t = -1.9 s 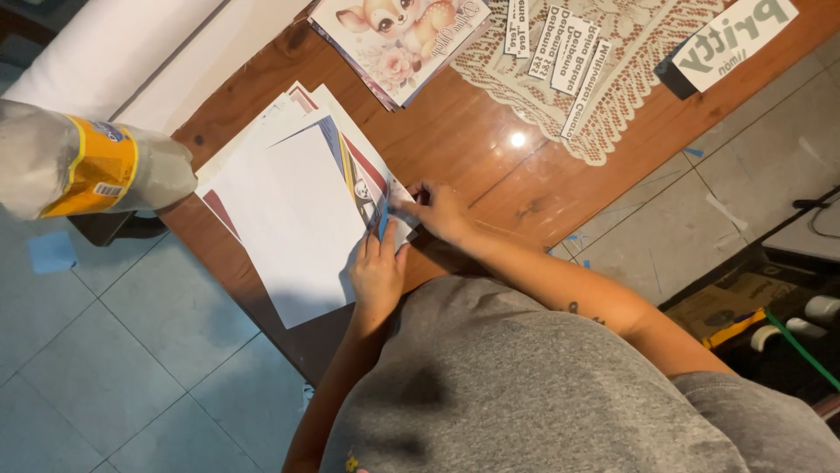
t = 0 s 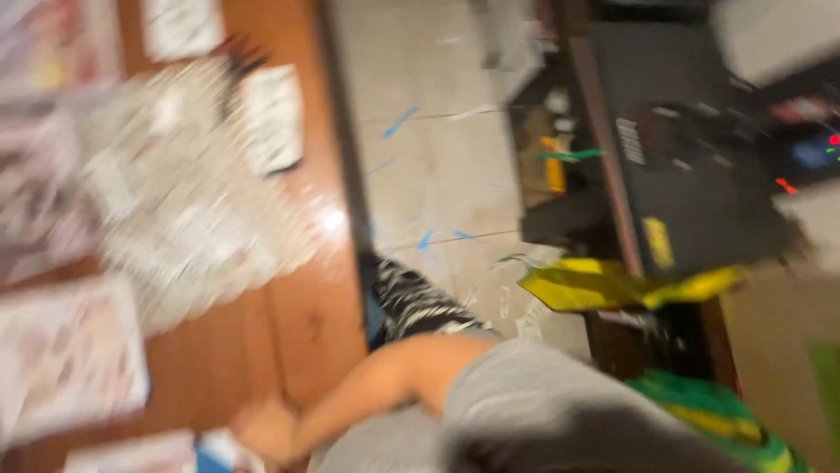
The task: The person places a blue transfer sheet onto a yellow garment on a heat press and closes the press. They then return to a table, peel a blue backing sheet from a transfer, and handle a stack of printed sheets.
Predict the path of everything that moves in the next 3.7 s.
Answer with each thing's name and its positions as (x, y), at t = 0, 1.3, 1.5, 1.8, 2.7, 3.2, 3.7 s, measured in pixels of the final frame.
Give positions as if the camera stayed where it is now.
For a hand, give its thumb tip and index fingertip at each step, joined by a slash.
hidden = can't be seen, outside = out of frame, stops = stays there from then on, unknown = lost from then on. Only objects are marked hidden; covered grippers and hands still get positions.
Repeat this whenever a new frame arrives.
bunch of blue-backed printed sheets: (164, 456) outside outside outside outside outside outside
left hand: (279, 455)/(260, 446) outside outside outside outside outside outside
right hand: (247, 428)/(254, 431) (242, 452)/(233, 446) (238, 448)/(220, 442) (247, 452)/(228, 442) outside outside/(221, 472) outside

